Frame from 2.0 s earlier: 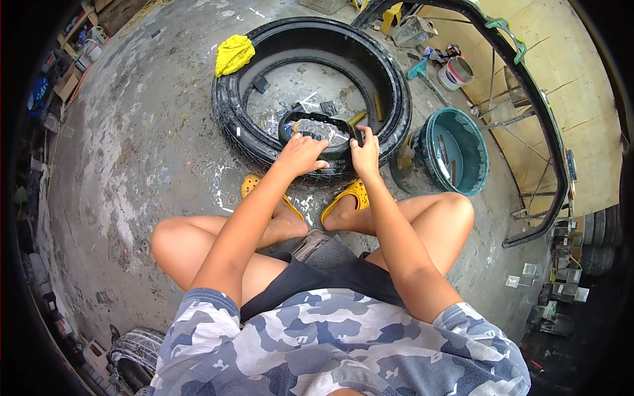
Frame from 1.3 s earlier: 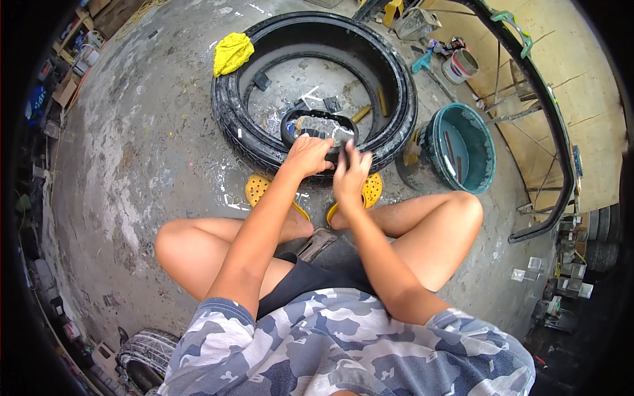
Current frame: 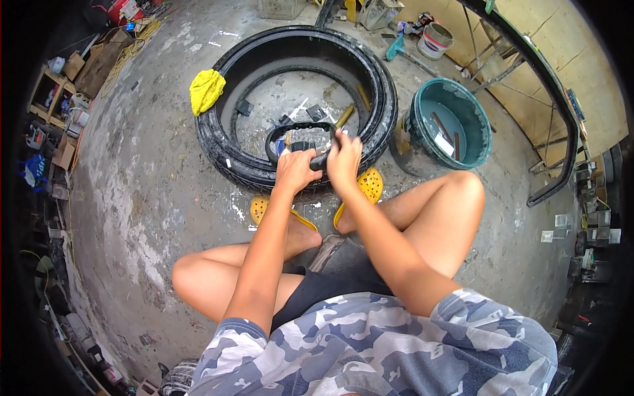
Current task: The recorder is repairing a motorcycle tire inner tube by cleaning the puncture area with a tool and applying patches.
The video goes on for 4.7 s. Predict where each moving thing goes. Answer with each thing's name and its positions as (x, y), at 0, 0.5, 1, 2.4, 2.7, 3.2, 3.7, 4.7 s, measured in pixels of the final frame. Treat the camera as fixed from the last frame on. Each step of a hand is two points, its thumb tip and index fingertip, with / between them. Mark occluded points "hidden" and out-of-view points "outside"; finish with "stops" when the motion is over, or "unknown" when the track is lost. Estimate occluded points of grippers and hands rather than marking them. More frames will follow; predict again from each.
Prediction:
black plastic ring with green marks: (302, 146) (297, 147) (311, 153) (302, 156) (285, 190) (295, 194) (303, 211) (287, 203)
wooden sanding stick wrapped in sandpaper: (335, 144) (321, 164) (359, 119) (378, 143) (353, 140) (339, 167) (331, 186) (318, 180)
black sanding pad: hidden hidden hidden hidden (355, 123) (338, 138) (327, 157) (319, 154)
left hand: (322, 171)/(312, 161) (316, 176)/(305, 166) (302, 173)/(293, 157) (324, 193)/(304, 191) (337, 211)/(326, 215) (346, 204)/(329, 189) (319, 201)/(325, 196) (257, 184)/(275, 183)
right hand: (335, 145)/(339, 132) (325, 164)/(328, 150) (359, 123)/(360, 113) (372, 131)/(375, 123) (348, 127)/(350, 115) (335, 142)/(323, 136) (327, 161)/(313, 154) (315, 159)/(307, 155)

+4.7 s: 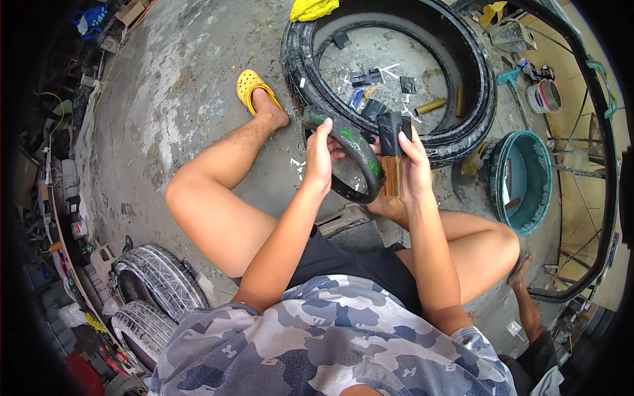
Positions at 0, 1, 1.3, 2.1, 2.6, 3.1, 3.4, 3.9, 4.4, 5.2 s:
black plastic ring with green marks: (345, 155) (343, 145) (343, 145) (329, 140) (337, 148) (389, 151) (555, 138) (493, 172) (514, 170) (562, 165)
wooden sanding stick wrapped in sandpaper: (390, 153) (387, 143) (372, 154) (349, 171) (468, 138) (541, 159) (577, 208) (572, 224) (572, 211) (576, 224)
black sanding pad: (406, 130) (392, 127) (379, 158) (445, 146) (484, 139) (558, 152) (591, 221) (585, 242) (588, 223) (589, 242)
left hand: (327, 119)/(344, 128) (321, 111)/(321, 118) (322, 110)/(324, 118) (301, 103)/(306, 112) (324, 139)/(310, 122) (374, 129)/(345, 103) (577, 120)/(551, 93) (519, 154)/(504, 143) (493, 178)/(487, 167) (566, 166)/(568, 160)
right hand: (400, 133)/(393, 122) (380, 131)/(382, 116) (379, 164)/(372, 141) (354, 184)/(345, 155) (469, 153)/(477, 123) (552, 149)/(566, 140) (591, 206)/(602, 218) (588, 236)/(592, 246) (590, 214)/(593, 217) (591, 229)/(590, 230)

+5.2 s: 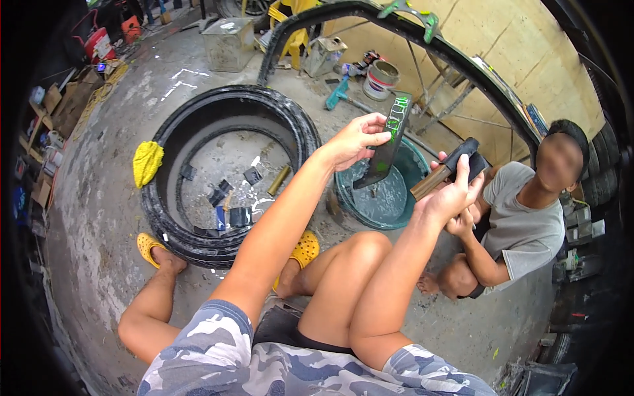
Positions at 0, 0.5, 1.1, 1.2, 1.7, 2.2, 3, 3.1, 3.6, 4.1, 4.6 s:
black plastic ring with green marks: (386, 139) (285, 146) (234, 196) (232, 197) (242, 204) (220, 214) (209, 288) (210, 286) (220, 261) (219, 265) (218, 265)
wooden sanding stick wrapped in sandpaper: (445, 168) (387, 147) (326, 133) (323, 134) (323, 138) (319, 141) (295, 171) (261, 203) hidden hidden hidden
black sanding pad: (475, 166) (421, 128) (359, 107) (358, 106) (351, 112) (349, 112) (310, 135) (293, 179) hidden hidden hidden
left hand: (389, 136)/(392, 127) (244, 137)/(243, 152) (212, 186)/(206, 157) (211, 187)/(205, 156) (201, 193)/(210, 166) (201, 175)/(203, 165) (188, 254)/(192, 242) (186, 258)/(193, 245) (199, 258)/(196, 242) (180, 241)/(175, 234) (172, 234)/(164, 234)
right hand: (466, 155)/(469, 155) (406, 124)/(411, 122) (334, 110)/(338, 107) (331, 110)/(336, 107) (328, 114)/(335, 111) (324, 115)/(331, 112) (280, 166)/(281, 144) (269, 219)/(257, 196) (263, 276)/(239, 264) (253, 264)/(236, 258) (252, 264)/(235, 258)

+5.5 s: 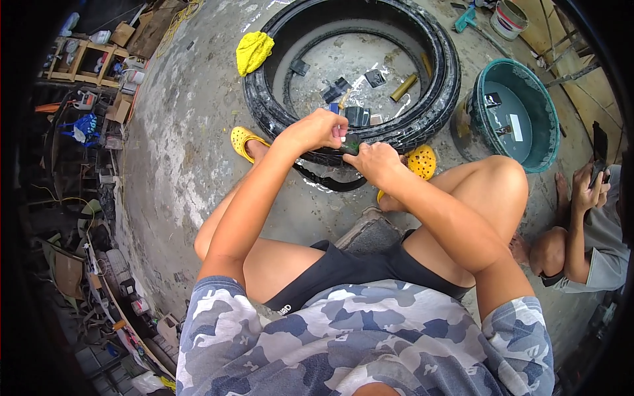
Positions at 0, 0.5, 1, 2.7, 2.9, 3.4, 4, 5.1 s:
black plastic ring with green marks: (330, 166) (329, 163) (329, 164) (327, 150) (324, 147) (324, 128) (331, 184) (357, 159)
wooden sanding stick wrapped in sandpaper: hidden hidden hidden (390, 130) (377, 140) (382, 164) (442, 115) (392, 142)
small white chalk piece: (343, 139) (312, 138) (294, 146) (276, 128) stops
left hand: (335, 141)/(338, 134) (306, 144)/(308, 138) (294, 147)/(291, 143) (292, 153)/(289, 161) (293, 155)/(293, 169) (294, 150)/(296, 165) (291, 155)/(292, 130) (325, 154)/(311, 152)
right hand: (363, 166)/(346, 158) (362, 166)/(345, 159) (365, 167)/(345, 158) (396, 150)/(356, 121) (391, 151)/(342, 110) (398, 169)/(349, 136) (441, 124)/(427, 96) (397, 151)/(387, 132)

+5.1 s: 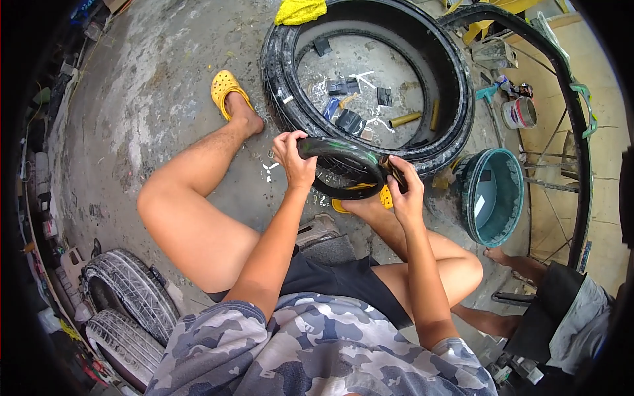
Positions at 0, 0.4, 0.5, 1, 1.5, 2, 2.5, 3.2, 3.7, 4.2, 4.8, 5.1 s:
black plastic ring with green marks: (343, 166) (349, 175) (356, 180) (362, 178) (363, 178) (358, 179) (365, 178) (357, 179) (364, 178) (366, 180) (359, 178) (365, 178)
wooden sanding stick wrapped in sandpaper: (390, 170) (395, 177) (403, 177) (409, 183) (390, 168) (373, 160) (408, 168) (390, 166) (409, 177) (411, 177) (380, 162) (395, 168)
left hand: (313, 147)/(301, 138) (323, 165)/(308, 153) (332, 174)/(315, 158) (340, 166)/(330, 159) (338, 162)/(331, 161) (334, 169)/(330, 159) (337, 165)/(332, 162) (334, 171)/(329, 159) (336, 169)/(332, 161) stops
right hand: (389, 180)/(391, 160) (390, 184)/(397, 167) (398, 182)/(404, 168) (404, 186)/(408, 172) (390, 172)/(385, 153) (381, 165)/(374, 148) (398, 171)/(396, 156) (392, 172)/(392, 154) (401, 181)/(401, 164) (401, 178)/(402, 163) (377, 174)/(376, 153) (384, 176)/(384, 155)

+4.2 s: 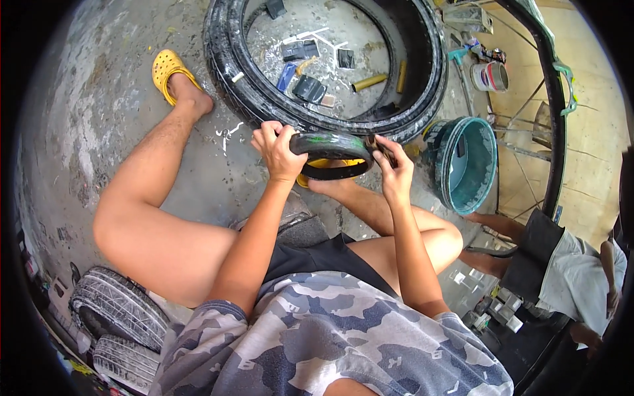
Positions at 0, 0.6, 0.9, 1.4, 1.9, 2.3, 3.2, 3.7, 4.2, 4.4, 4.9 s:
black plastic ring with green marks: (332, 154) (324, 153) (330, 153) (330, 152) (313, 160) (312, 168) (301, 153) (301, 151) (321, 150) (317, 149) (372, 130)
wooden sanding stick wrapped in sandpaper: (382, 150) (347, 138) (365, 144) (361, 143) (353, 132) (349, 131) (354, 144) (354, 143) (466, 157) (457, 168) (433, 159)
left hand: (300, 142)/(294, 137) (301, 140)/(294, 135) (299, 143)/(292, 137) (303, 140)/(296, 137) (308, 141)/(300, 135) (306, 140)/(299, 135) (298, 142)/(288, 135) (293, 140)/(285, 134) (288, 139)/(282, 132) (288, 138)/(280, 131) (383, 82)/(410, 78)
right hand: (370, 153)/(372, 136) (345, 151)/(342, 129) (353, 153)/(352, 131) (353, 147)/(346, 129) (321, 147)/(304, 131) (316, 148)/(302, 131) (314, 139)/(312, 124) (322, 138)/(320, 124) (465, 146)/(466, 141) (465, 153)/(461, 151) (444, 150)/(436, 149)

